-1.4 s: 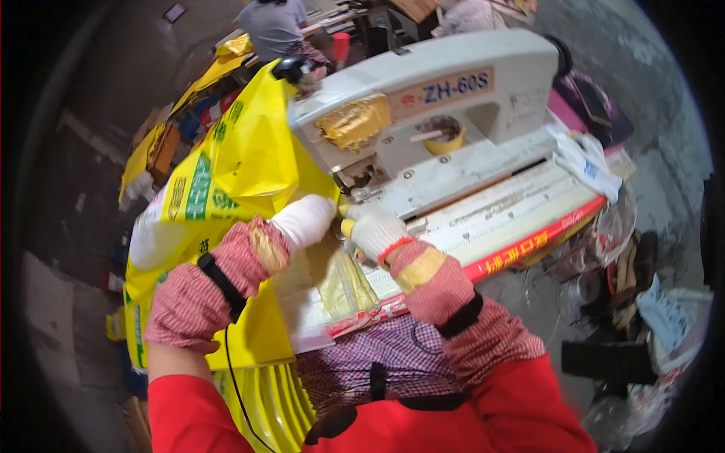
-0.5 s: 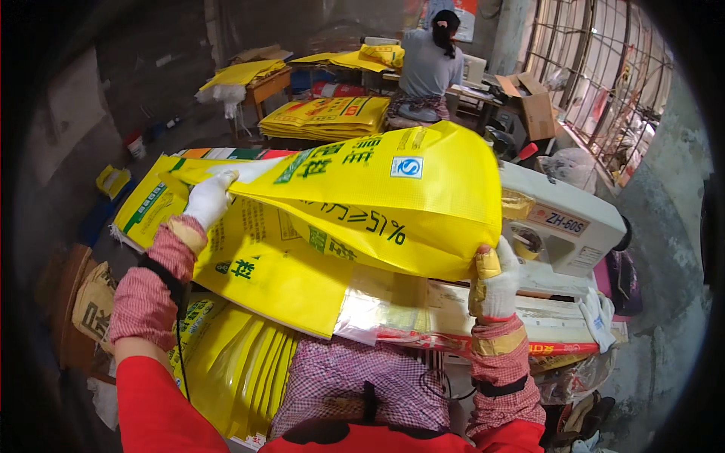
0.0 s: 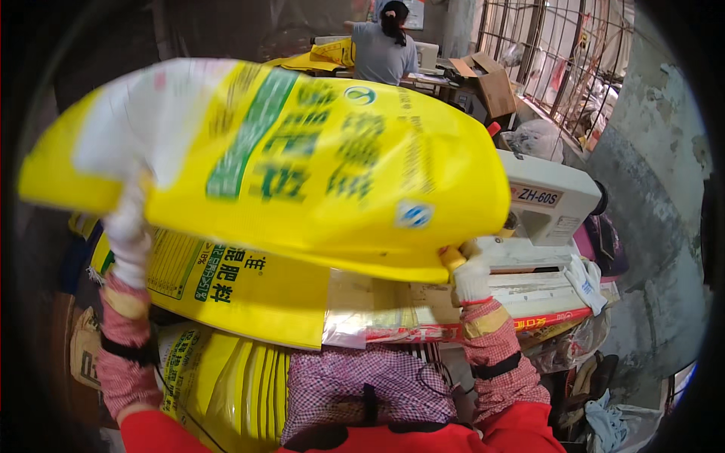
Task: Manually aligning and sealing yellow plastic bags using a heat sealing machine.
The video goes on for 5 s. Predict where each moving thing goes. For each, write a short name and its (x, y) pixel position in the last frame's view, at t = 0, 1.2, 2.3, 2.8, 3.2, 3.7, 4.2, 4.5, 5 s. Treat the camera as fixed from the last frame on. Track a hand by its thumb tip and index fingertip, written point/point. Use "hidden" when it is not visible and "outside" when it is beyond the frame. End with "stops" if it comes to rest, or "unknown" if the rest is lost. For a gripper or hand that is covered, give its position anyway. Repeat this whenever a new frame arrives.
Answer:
yellow printed plastic bag: (266, 153) (241, 272) (206, 312) (127, 368) (162, 398) (196, 384) (203, 377) (211, 402) (211, 402)
yellow printed plastic bag: (215, 275) (215, 275) (215, 275) (215, 275) (215, 275) (215, 275) (215, 275) (215, 275) (238, 254)
left hand: (138, 184)/(142, 164) (304, 238)/(297, 227) (279, 423)/(267, 412) (146, 404)/(147, 393) outside/(231, 450) (272, 446)/outside (257, 434)/(250, 420) (305, 387)/(302, 372) (326, 322)/(326, 312)
right hand: (444, 247)/(442, 242) (370, 268)/(378, 266) (398, 302)/(396, 285) (271, 274)/(278, 278) (247, 337)/(256, 330) (285, 331)/(283, 321) (286, 342)/(283, 332) (299, 369)/(293, 360) (354, 339)/(345, 334)

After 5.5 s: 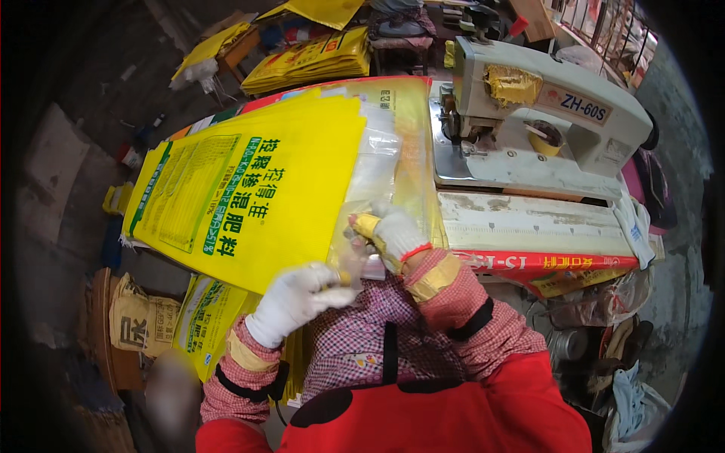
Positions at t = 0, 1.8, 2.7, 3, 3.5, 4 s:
yellow printed plastic bag: (232, 195) (230, 260) (234, 220) (255, 200) (285, 216) (300, 217)
left hand: (347, 297)/(341, 290) (297, 202)/(316, 173) (296, 89)/(297, 87) (351, 29)/(351, 24) (383, 49)/(382, 49) (394, 57)/(393, 58)
right hand: (353, 209)/(350, 219) (260, 180)/(261, 173) (289, 215)/(294, 214) (298, 274)/(298, 263) (422, 217)/(428, 193) (410, 219)/(416, 208)

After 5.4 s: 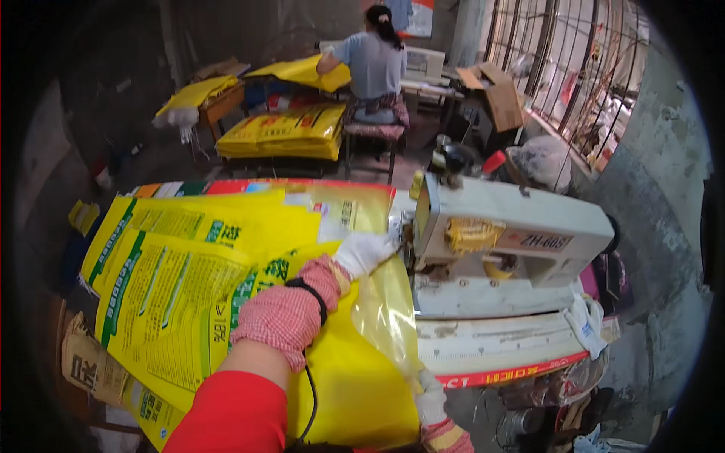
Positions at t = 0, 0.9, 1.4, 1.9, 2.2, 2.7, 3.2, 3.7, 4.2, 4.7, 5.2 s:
yellow printed plastic bag: (238, 311) (234, 317) (235, 317) (235, 318) (238, 312) (236, 311) (231, 314) (302, 362) (288, 364) (290, 349) (317, 283)
left hand: (390, 249)/(393, 246) (388, 251)/(388, 250) (387, 250)/(388, 249) (387, 252)/(389, 252) (387, 251)/(387, 252) (387, 250)/(388, 250) (386, 249)/(389, 248) (383, 249)/(384, 250) (378, 251)/(382, 250) (382, 267)/(380, 265) (385, 195)/(389, 188)
right hand: (400, 381)/(409, 365) (396, 387)/(405, 370) (396, 384)/(405, 369) (397, 385)/(408, 363) (392, 389)/(406, 371) (390, 387)/(404, 363) (397, 384)/(404, 377) (415, 376)/(401, 364) (409, 366)/(400, 379) (414, 387)/(417, 389) (390, 317)/(391, 314)

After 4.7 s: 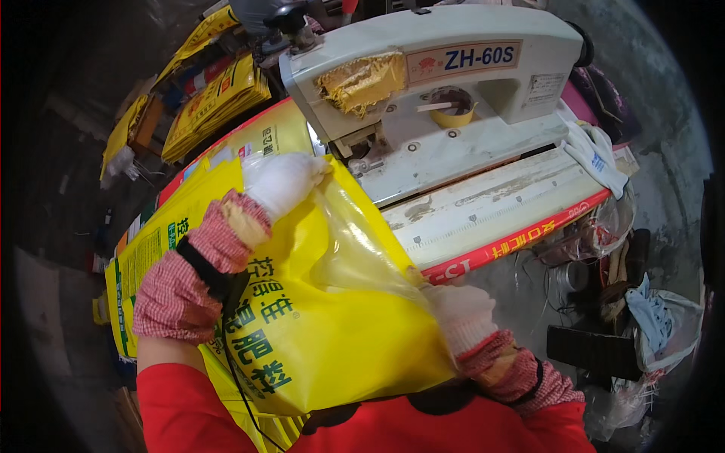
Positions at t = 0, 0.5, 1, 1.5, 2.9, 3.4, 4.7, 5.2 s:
yellow printed plastic bag: (266, 306) (257, 228) (286, 185) (262, 236) (279, 195) (245, 169) (256, 234) (267, 261)
left hand: (321, 173)/(321, 173) (280, 102)/(282, 93) (352, 291)/(372, 275) (257, 398)/(239, 383) (265, 182)/(256, 151) (340, 321)/(328, 315) (312, 202)/(343, 187) (325, 271)/(319, 264)
right hand: (413, 292)/(421, 291) (350, 224)/(354, 219) (356, 203)/(342, 198) (328, 200)/(329, 199) (314, 260)/(299, 249) (286, 220)/(292, 198) (334, 231)/(334, 226) (342, 210)/(346, 202)

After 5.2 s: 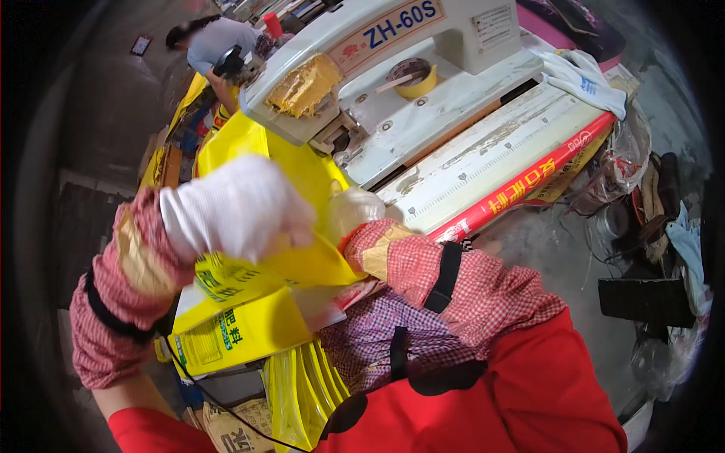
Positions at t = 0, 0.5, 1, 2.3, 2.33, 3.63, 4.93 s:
yellow printed plastic bag: (272, 255) (288, 251) (248, 228) (245, 249) (245, 248) (248, 236) (191, 245)
left hand: (303, 249)/(299, 244) (350, 213)/(341, 201) (324, 222)/(306, 207) (348, 236)/(348, 216) (345, 238)/(346, 217) (370, 313)/(333, 300) (202, 284)/(180, 252)
right hand: (338, 199)/(343, 192) (355, 225)/(363, 203) (342, 209)/(356, 183) (355, 182)/(342, 205) (352, 181)/(337, 204) (349, 215)/(369, 205) (263, 212)/(259, 207)

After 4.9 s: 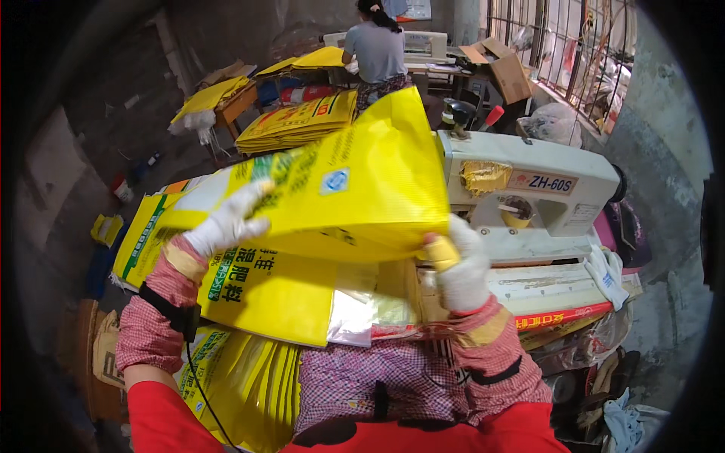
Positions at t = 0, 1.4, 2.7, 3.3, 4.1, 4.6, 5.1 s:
yellow printed plastic bag: (312, 193) (263, 256) (181, 317) (184, 380) (215, 374) (224, 356) (224, 356)
yellow printed plastic bag: (227, 277) (227, 277) (227, 277) (227, 277) (227, 277) (250, 278) (263, 273)
left hand: (267, 227)/(268, 183) (192, 292)/(195, 289) (170, 354)/(187, 349) (256, 443)/(264, 440) (282, 431)/(285, 420) (356, 319)/(354, 305) (323, 338)/(328, 333)
right hand: (426, 231)/(421, 224) (417, 239)/(430, 239) (341, 275)/(338, 262) (271, 348)/(270, 344) (294, 342)/(289, 335) (313, 359)/(305, 349) (371, 300)/(362, 308)

